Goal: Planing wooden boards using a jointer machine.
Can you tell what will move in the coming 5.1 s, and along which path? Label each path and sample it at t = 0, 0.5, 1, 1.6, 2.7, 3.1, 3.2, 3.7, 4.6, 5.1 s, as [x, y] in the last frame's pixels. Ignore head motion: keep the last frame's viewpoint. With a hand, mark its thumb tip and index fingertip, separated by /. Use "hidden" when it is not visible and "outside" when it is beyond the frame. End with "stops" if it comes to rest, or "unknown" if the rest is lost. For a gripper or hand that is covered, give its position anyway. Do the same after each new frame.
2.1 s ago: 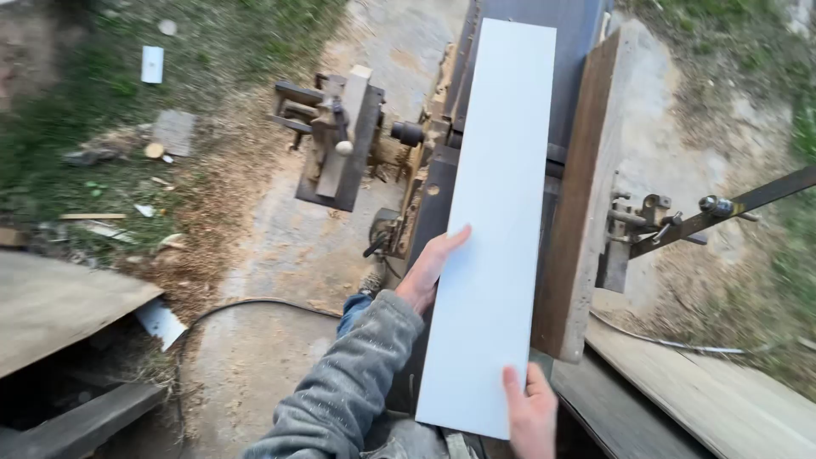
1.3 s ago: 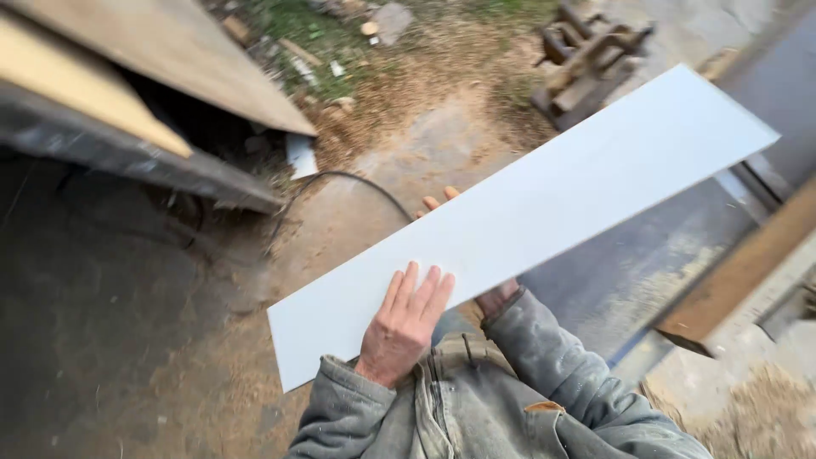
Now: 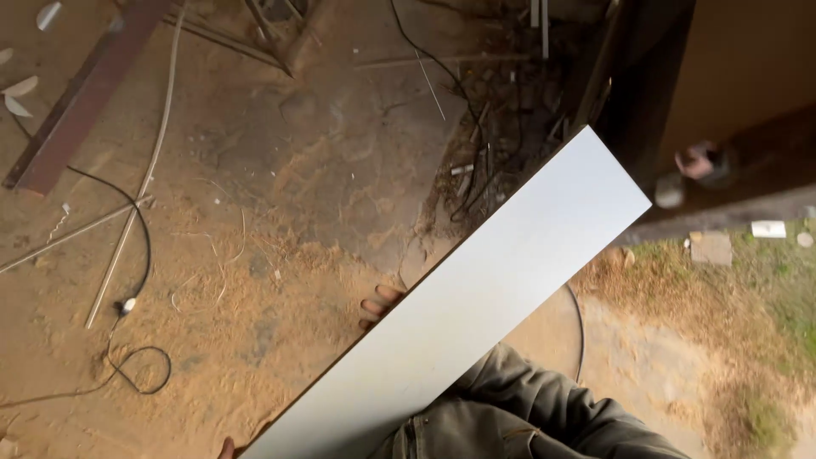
long white laminated board: [453, 319] [469, 238] [458, 185] [341, 105] outside outside outside outside outside hidden
long white board with a stain: hidden hidden hidden outside outside outside outside outside outside [557, 225]
right hand: [422, 300]/[385, 297] [438, 262]/[412, 265] [460, 184]/[437, 193] [355, 70]/[344, 75] outside outside outside [407, 12]/outside [469, 179]/[524, 153] [426, 361]/[465, 356]

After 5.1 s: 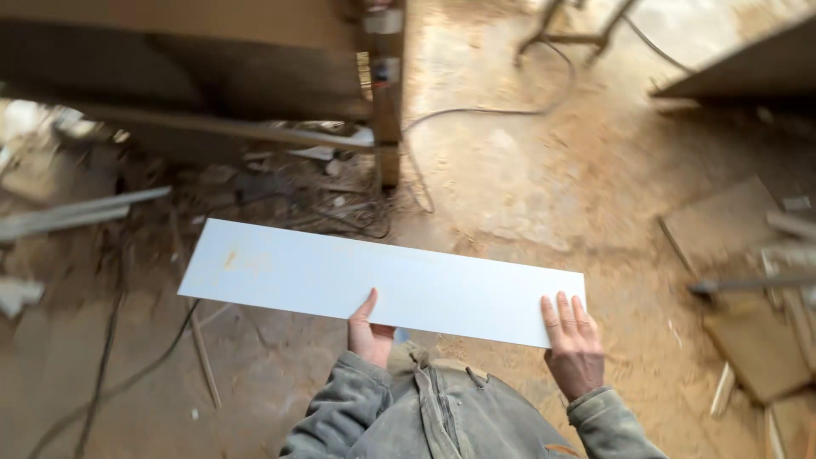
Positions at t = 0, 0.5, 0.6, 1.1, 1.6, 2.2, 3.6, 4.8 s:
long white board with a stain: [383, 280] [577, 252] [595, 232] [648, 124] outside outside outside outside
left hand: [372, 292]/[377, 282] [526, 260]/[527, 259] [546, 242]/[547, 244] [627, 138]/[623, 144] outside/[706, 2] outside outside outside
right hand: [562, 334]/[544, 299] [661, 398]/[679, 354] [666, 393]/[686, 350] [657, 293]/[675, 277] [714, 189]/[725, 164] [769, 32]/[794, 23] outside outside

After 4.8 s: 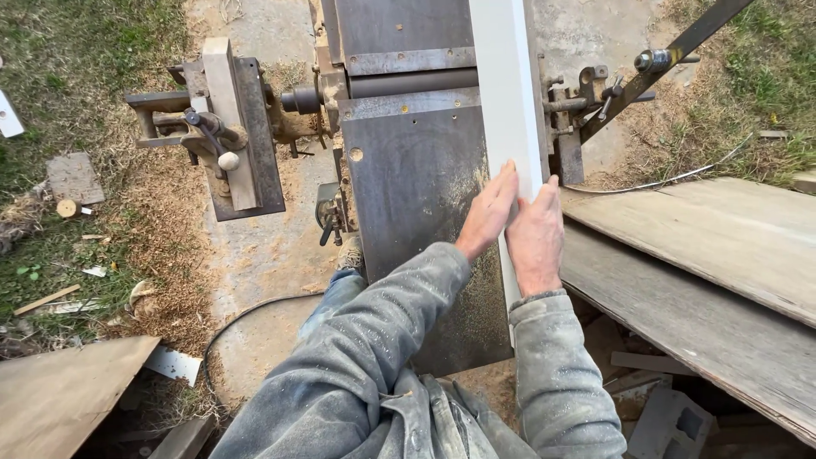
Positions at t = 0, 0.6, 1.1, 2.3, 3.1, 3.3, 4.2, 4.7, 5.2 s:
long white board with a stain: [516, 140] [512, 91] [507, 51] [498, 5] outside outside outside [517, 11] [737, 291]
left hand: [518, 178]/[509, 168] [542, 262]/[518, 219] [545, 267]/[525, 219] [543, 167]/[519, 119] [549, 139]/[515, 95] [537, 152]/[515, 117] [514, 131]/[505, 106] [451, 99]/[436, 50] [715, 309]/[695, 273]
right hand: [518, 200]/[556, 180] [519, 128]/[550, 108] [518, 81]/[540, 68] [512, 5]/outside [522, 43]/[544, 12] [524, 17]/outside outside [602, 77]/[599, 97] [752, 370]/[773, 318]

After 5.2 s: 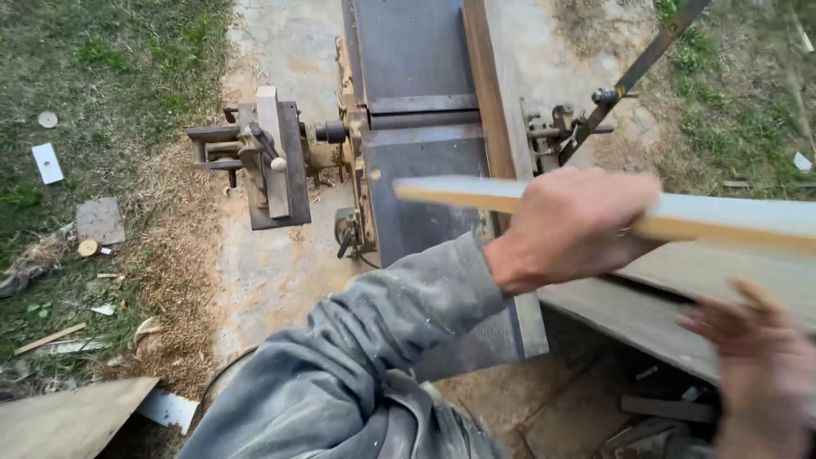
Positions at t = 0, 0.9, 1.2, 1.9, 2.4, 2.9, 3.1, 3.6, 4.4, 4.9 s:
long white board with a stain: [663, 217] [521, 281] [513, 275] [517, 243] [508, 218] [497, 174] [492, 162] [486, 144] [469, 111] [461, 100]
left hand: [652, 235]/[632, 210] [549, 283]/[502, 238] [538, 278]/[493, 233] [540, 243]/[496, 201] [533, 219]/[490, 181] [518, 173]/[480, 149] [516, 171]/[477, 145] [512, 169]/[473, 145] [505, 162]/[468, 140] [499, 153]/[465, 133]
right hand: [720, 323]/[730, 281] [533, 373]/[550, 378] [534, 391]/[553, 364] [542, 405]/[559, 375] [535, 374]/[553, 345] [523, 320]/[539, 293] [519, 304]/[534, 277] [511, 285]/[528, 255] [494, 235]/[511, 201] [483, 203]/[498, 167]

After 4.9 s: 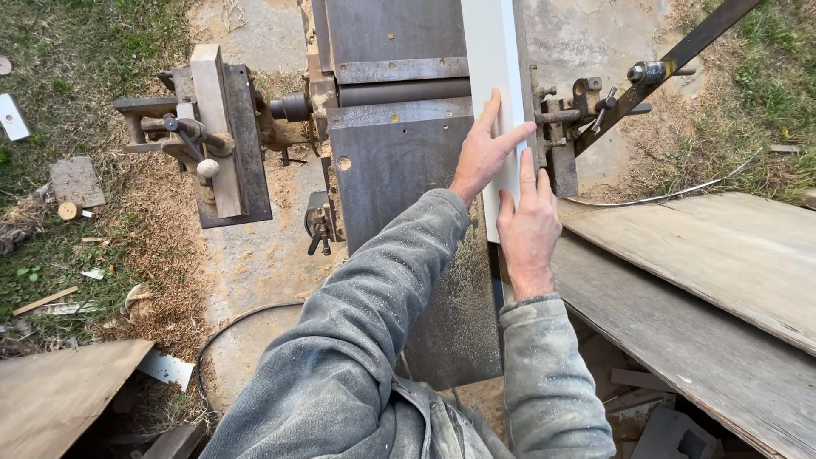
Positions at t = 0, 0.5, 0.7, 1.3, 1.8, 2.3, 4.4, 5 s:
long white board with a stain: [492, 45] [496, 4] outside outside outside outside outside outside
left hand: [532, 129]/[491, 89] [508, 110]/[497, 95] [496, 116]/[505, 113] [497, 120]/[509, 114] [503, 127]/[502, 115] [506, 141]/[511, 132] outside outside
right hand: [501, 193]/[529, 149] [506, 133]/[537, 81] [510, 112]/[543, 58] [515, 45]/outside outside outside unknown

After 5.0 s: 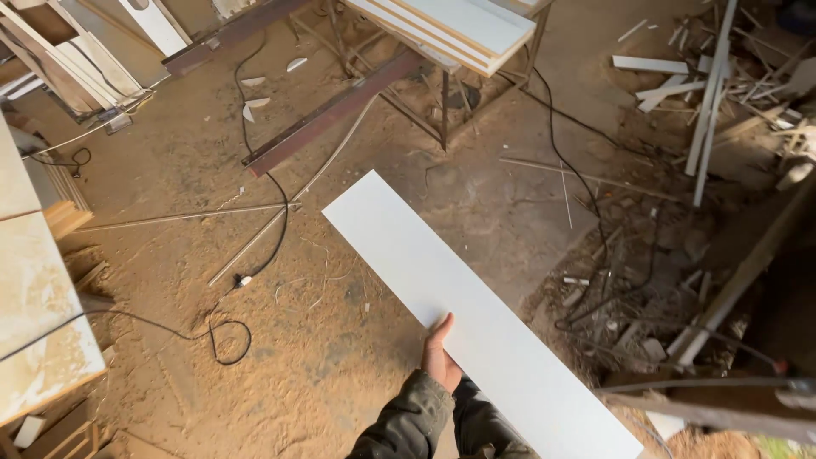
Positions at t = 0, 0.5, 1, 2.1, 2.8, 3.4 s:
long white board with a stain: [474, 331] [471, 225] [485, 84] [427, 15] [424, 6] [424, 6]
long white board with brown underside: hidden outside outside outside outside [519, 69]
left hand: [447, 316]/[461, 307] [408, 215]/[435, 214] [427, 116]/[446, 109] [454, 87]/[431, 63] [448, 89]/[429, 72] [475, 28]/[503, 44]

